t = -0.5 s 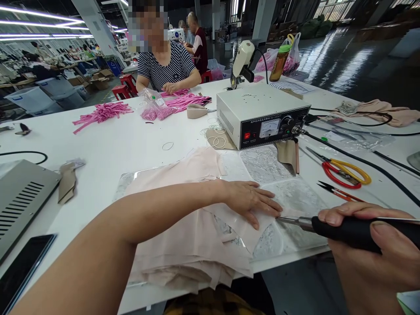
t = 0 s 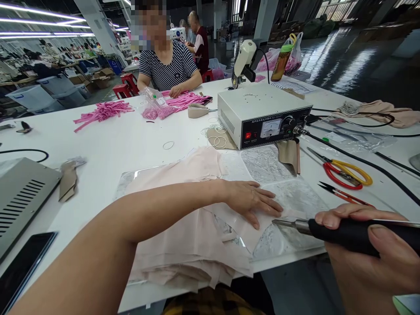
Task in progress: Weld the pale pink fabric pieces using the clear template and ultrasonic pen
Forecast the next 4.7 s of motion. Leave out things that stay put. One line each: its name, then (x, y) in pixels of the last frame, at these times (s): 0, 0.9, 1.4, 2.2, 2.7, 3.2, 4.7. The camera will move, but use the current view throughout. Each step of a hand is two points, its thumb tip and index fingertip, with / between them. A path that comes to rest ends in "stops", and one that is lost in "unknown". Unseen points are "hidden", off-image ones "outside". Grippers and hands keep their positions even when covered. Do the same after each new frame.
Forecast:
black-handled ultrasonic pen: (352, 234) (352, 237) (372, 245) (408, 260) stops
pale pink fabric piece: (244, 223) (245, 223) (245, 223) (247, 216) (211, 187) (172, 181) (172, 184)
left hand: (261, 229)/(281, 223) (261, 229)/(280, 224) (263, 228)/(282, 219) (242, 203)/(240, 202) (198, 181)/(203, 178) (144, 217)/(150, 215) (146, 217)/(151, 219)

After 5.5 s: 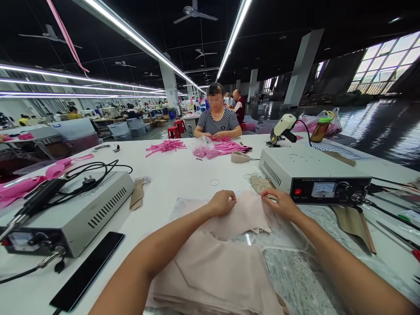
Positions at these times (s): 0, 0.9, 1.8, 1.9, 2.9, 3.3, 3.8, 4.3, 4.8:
pale pink fabric piece: (215, 271) (215, 271) (268, 244) (270, 242) (271, 266) (274, 269) (281, 274) (284, 279) (285, 285)
left hand: (235, 202)/(236, 202) (247, 200)/(248, 202) (272, 226)/(274, 230) (279, 226)/(282, 228) (311, 257)/(316, 265) (314, 260)/(317, 266) (310, 259)/(314, 264) (318, 266)/(321, 270) (321, 268)/(322, 276)
right hand: (263, 197)/(262, 199) (266, 199)/(261, 192) (330, 253)/(327, 251) (334, 254)/(329, 243) (318, 259)/(321, 268) (321, 260)/(324, 270) (334, 273)/(342, 286) (331, 264)/(335, 281) (335, 278)/(350, 296)

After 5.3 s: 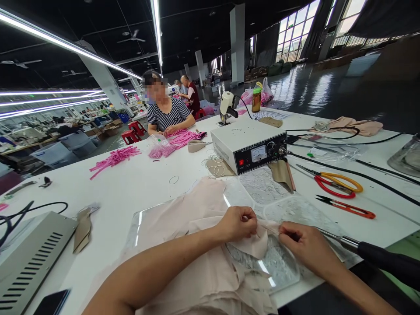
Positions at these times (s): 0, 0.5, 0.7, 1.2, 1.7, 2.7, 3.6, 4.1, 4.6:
black-handled ultrasonic pen: (381, 257) (381, 257) (381, 257) (381, 257) (381, 257) (381, 257) hidden hidden (368, 247)
pale pink fabric piece: (251, 244) (264, 239) (265, 240) (266, 240) (266, 236) (257, 236) (256, 240) stops
left hand: (256, 225)/(256, 226) (260, 245)/(265, 237) (260, 247)/(264, 237) (263, 254)/(278, 239) (266, 256)/(284, 231) (273, 252)/(302, 238) stops
right hand: (281, 234)/(289, 244) (294, 223)/(287, 223) (293, 229)/(281, 218) (300, 225)/(289, 221) (310, 227)/(295, 217) (309, 230)/(297, 221) unknown

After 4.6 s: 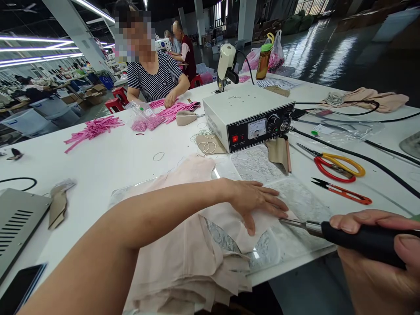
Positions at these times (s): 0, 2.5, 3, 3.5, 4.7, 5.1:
black-handled ultrasonic pen: (361, 240) hidden (375, 246) stops
pale pink fabric piece: (239, 224) (247, 222) (240, 221) (187, 199) (179, 195) (161, 197)
left hand: (254, 235)/(289, 222) (247, 207)/(251, 204) (235, 203)/(233, 203) (168, 204)/(174, 199) (179, 189)/(180, 184) (112, 294)/(120, 292)

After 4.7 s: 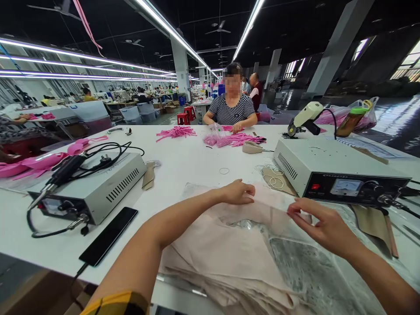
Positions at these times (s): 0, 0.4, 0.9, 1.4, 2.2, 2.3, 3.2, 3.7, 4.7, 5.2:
pale pink fabric piece: (255, 208) (243, 203) (250, 208) (253, 209) (241, 199) stops
pale pink fabric piece: (220, 248) (220, 248) (220, 248) (220, 248) (275, 229) (275, 229) (281, 246) (289, 241) (282, 246) (289, 251)
left hand: (251, 203)/(252, 199) (205, 256)/(208, 259) (256, 196)/(255, 189) (275, 199)/(274, 192) (323, 228)/(312, 228) (323, 228)/(314, 229) (313, 238)/(318, 244) (312, 240)/(312, 245) (302, 235)/(303, 238) (305, 252)/(309, 241)
right hand: (291, 213)/(289, 215) (282, 247)/(274, 248) (275, 190)/(275, 190) (278, 191)/(281, 193) (327, 233)/(319, 232) (327, 234)/(320, 235) (322, 235)/(316, 241) (320, 241)/(320, 248) (319, 251)/(331, 259) (346, 255)/(342, 262)

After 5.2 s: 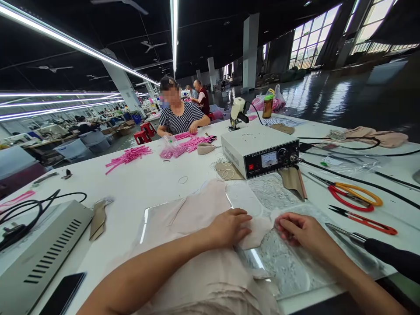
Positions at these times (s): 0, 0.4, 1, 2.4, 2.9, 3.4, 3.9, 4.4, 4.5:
black-handled ultrasonic pen: (387, 255) (387, 255) (387, 255) (387, 255) (362, 242) (339, 230) (332, 227) (328, 228) (328, 228)
pale pink fabric piece: (253, 233) (258, 233) (253, 246) (250, 240) (252, 243) (256, 246) stops
left hand: (251, 233)/(254, 221) (257, 246)/(254, 245) (267, 241)/(273, 231) (266, 245)/(285, 226) (267, 245)/(285, 227) stops
right hand: (276, 220)/(278, 226) (281, 222)/(278, 223) (292, 221)/(281, 218) unknown

